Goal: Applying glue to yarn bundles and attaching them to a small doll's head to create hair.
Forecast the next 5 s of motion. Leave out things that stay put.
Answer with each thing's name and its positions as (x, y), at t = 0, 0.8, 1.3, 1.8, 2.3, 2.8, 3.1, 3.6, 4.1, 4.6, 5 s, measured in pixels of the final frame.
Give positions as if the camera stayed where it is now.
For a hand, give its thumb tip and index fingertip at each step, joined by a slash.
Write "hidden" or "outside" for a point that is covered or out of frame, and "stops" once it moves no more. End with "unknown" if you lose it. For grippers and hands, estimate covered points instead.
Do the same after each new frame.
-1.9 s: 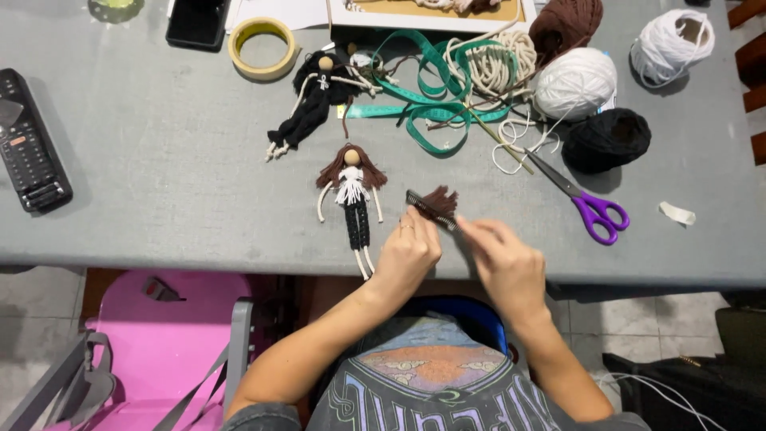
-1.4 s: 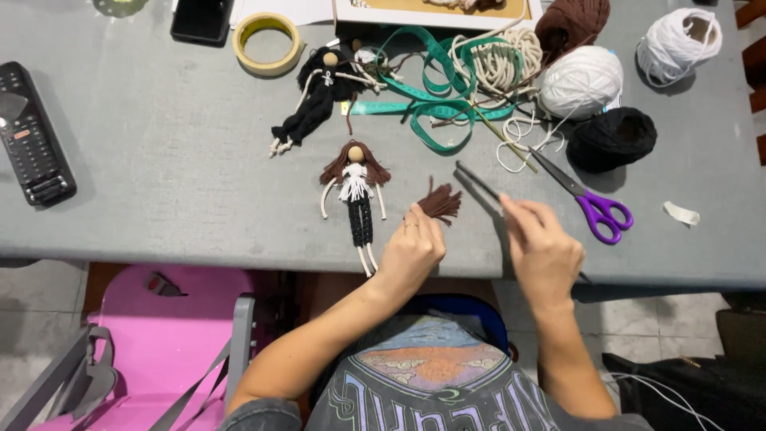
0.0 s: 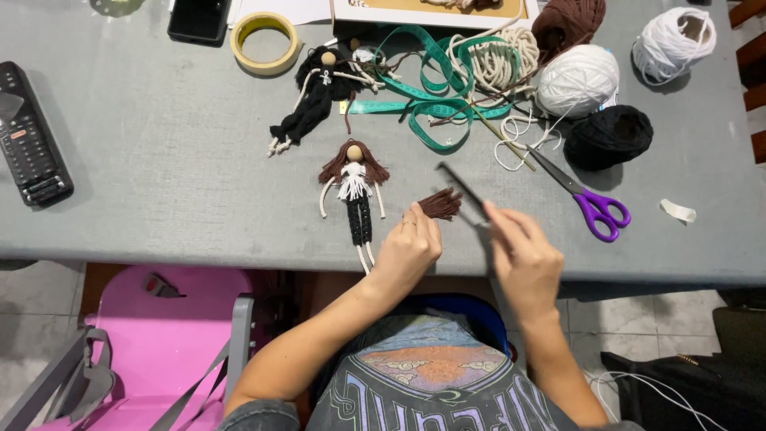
black tail comb: (481, 207) (455, 224) (458, 224) (490, 207) (484, 202) (454, 222) (483, 200) (462, 217) (472, 208) (458, 211) (450, 219)
left hand: (420, 222)/(420, 216) (421, 222)/(421, 214) (419, 218)/(420, 213) (418, 220)/(420, 215) (418, 220)/(420, 216) (420, 220)/(421, 214) (420, 225)/(422, 213) (398, 225)/(401, 209) (413, 216)/(418, 216) (413, 221)/(416, 216) (411, 223)/(414, 217)
right hand: (495, 231)/(486, 207) (471, 244)/(456, 223) (473, 239)/(461, 218) (502, 219)/(492, 198) (496, 222)/(486, 196) (467, 236)/(452, 214) (494, 216)/(484, 192) (470, 224)/(463, 208) (478, 216)/(472, 199) (469, 222)/(459, 203) (461, 230)/(450, 213)

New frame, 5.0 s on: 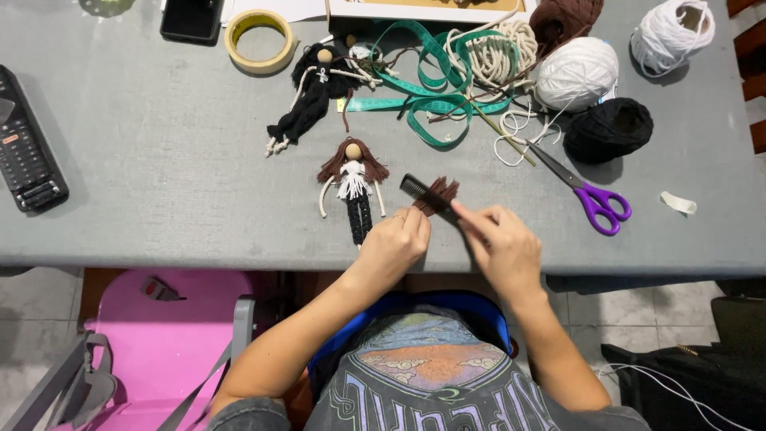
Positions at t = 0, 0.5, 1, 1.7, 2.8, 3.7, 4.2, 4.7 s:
black tail comb: (456, 215) (447, 218) (450, 216) (478, 196) (512, 178) (520, 173) stops
brown yarn bundle: (437, 195) (440, 195) (444, 193) (439, 199) (441, 197) (456, 178) stops
blue glue tube: hidden hidden hidden hidden hidden hidden (583, 117) (467, 150)
small blue glue cap: hidden hidden hidden hidden hidden hidden (571, 62) (433, 148)
left hand: (414, 221)/(418, 214) (415, 223)/(417, 217) (419, 223)/(422, 217) (419, 222)/(422, 217) (418, 220)/(422, 215) (426, 180)/(416, 173) (443, 158)/(442, 129) (432, 154)/(419, 145)
right hand: (465, 226)/(454, 209) (455, 225)/(445, 210) (459, 227)/(449, 213) (481, 205)/(477, 190) (515, 188)/(510, 175) (644, 69)/(642, 62) (586, 112)/(591, 102) (474, 146)/(469, 148)

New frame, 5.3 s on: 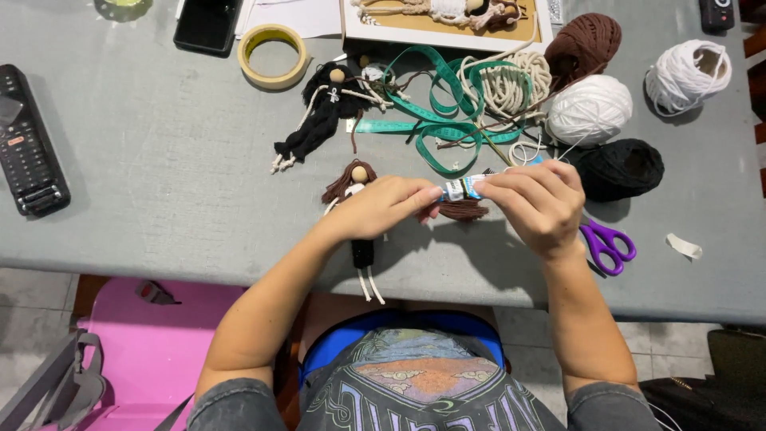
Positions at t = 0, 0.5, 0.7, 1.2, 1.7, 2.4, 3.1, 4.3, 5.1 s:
brown-haired macrame doll with white top: (357, 198) (357, 198) (357, 198) (357, 198) (358, 215) (406, 270) (415, 273) (409, 284) (408, 280)
blue glue tube: (485, 186) (509, 174) (509, 174) (531, 157) (526, 162) (620, 189) (568, 185) (577, 228) (565, 190)
small blue glue cap: (436, 195) (401, 143) (400, 147) (393, 155) stops
left hand: (438, 190)/(433, 218) (414, 157)/(413, 137) (403, 156)/(398, 144) (370, 151)/(336, 143) (374, 180)/(348, 174) (416, 229)/(420, 193) (438, 245)/(441, 202) (451, 263)/(454, 223) (442, 235)/(445, 208)
right hand: (485, 180)/(480, 188) (505, 163)/(510, 171) (501, 161)/(507, 169) (527, 157)/(534, 149) (521, 160)/(527, 149) (635, 207)/(639, 192) (554, 201)/(557, 182) (529, 237)/(539, 227) (519, 203)/(536, 196)

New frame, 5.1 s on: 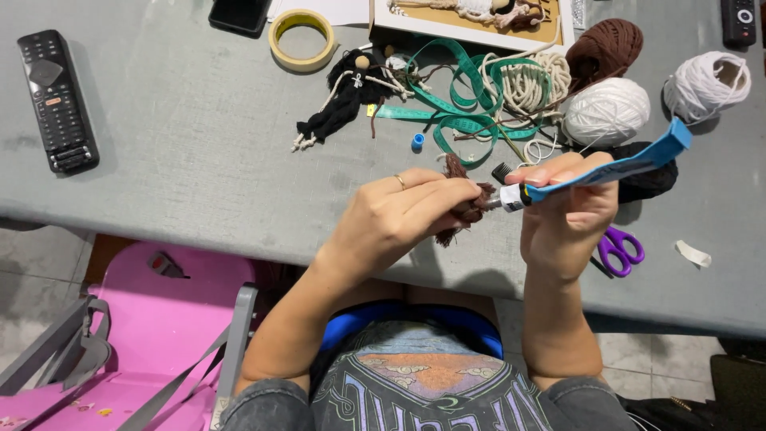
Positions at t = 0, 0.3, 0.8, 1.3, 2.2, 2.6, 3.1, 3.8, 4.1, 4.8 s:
brown-haired macrame doll with white top: (461, 213) (466, 219) (461, 217) (442, 187) (434, 202) (441, 200) (448, 195) (448, 199) (444, 198) (447, 214)
blue glue tube: (589, 178) (589, 193) (652, 177) (551, 210) (549, 193) (592, 184) (556, 191) (533, 162) (517, 170) (529, 171)
left hand: (466, 214)/(471, 187) (473, 217)/(487, 196) (475, 219)/(477, 187) (460, 186)/(453, 149) (464, 209)/(443, 163) (460, 207)/(443, 170) (464, 203)/(446, 172) (463, 205)/(448, 175) (457, 205)/(446, 174) (464, 219)/(461, 186)
right hand: (543, 189)/(559, 185) (549, 204)/(561, 198) (599, 195)/(613, 174) (466, 219)/(516, 210) (476, 199)/(521, 184) (517, 197)/(557, 193) (480, 198)/(507, 197) (481, 187)/(507, 165) (464, 205)/(501, 171) (473, 194)/(492, 182)

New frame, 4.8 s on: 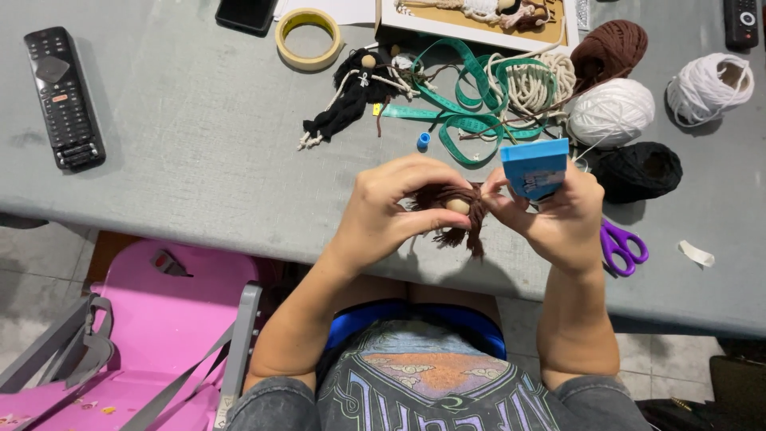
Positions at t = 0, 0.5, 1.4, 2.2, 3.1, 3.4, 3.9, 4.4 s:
brown-haired macrame doll with white top: (454, 213) (459, 212) (462, 204) (456, 193) (456, 200) (460, 207) (468, 204) (481, 194)
blue glue tube: (535, 171) (518, 208) (558, 179) (512, 188) (578, 177) (542, 195) (528, 229) (536, 231)
left hand: (471, 218)/(468, 185) (475, 217)/(472, 185) (475, 207)/(468, 174) (474, 194)/(456, 159) (470, 199)/(461, 163) (478, 206)/(471, 162) (479, 195)/(470, 158) (504, 195)/(493, 150)
right hand: (479, 193)/(497, 182) (476, 199)/(485, 193) (507, 169)/(513, 175) (490, 185)/(498, 185) (509, 175)/(508, 175) (473, 197)/(488, 195) (476, 197)/(491, 194) (488, 189)/(507, 192)

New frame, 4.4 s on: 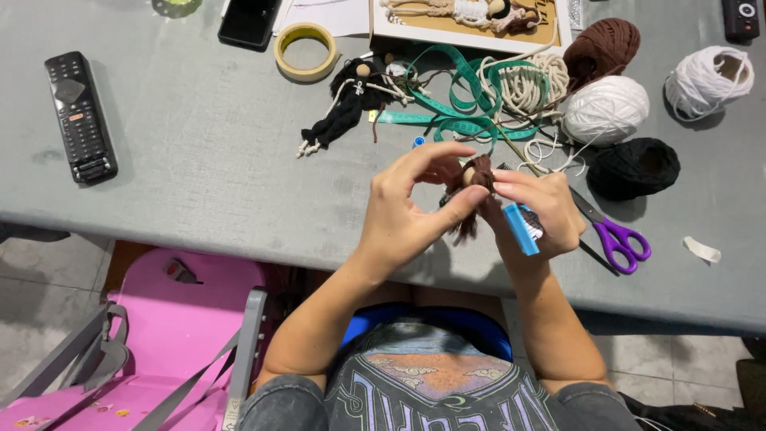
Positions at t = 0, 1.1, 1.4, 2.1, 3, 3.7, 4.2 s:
brown-haired macrame doll with white top: (467, 193) (470, 217) (453, 210) (470, 204) (465, 201) (451, 205) (452, 207)
blue glue tube: (523, 227) (548, 261) (629, 198) (529, 213) (545, 197) (599, 144) (580, 140)
left hand: (487, 192)/(475, 149) (481, 221)/(494, 185) (464, 209)/(470, 173) (465, 215)/(476, 168) (475, 213)/(478, 169) (465, 205)/(470, 169) (467, 213)/(471, 177)
right hand: (475, 187)/(494, 190) (481, 211)/(499, 222) (573, 198)/(566, 181) (474, 193)/(491, 177) (470, 201)/(487, 180) (601, 153)/(579, 140) (578, 154)/(566, 139)

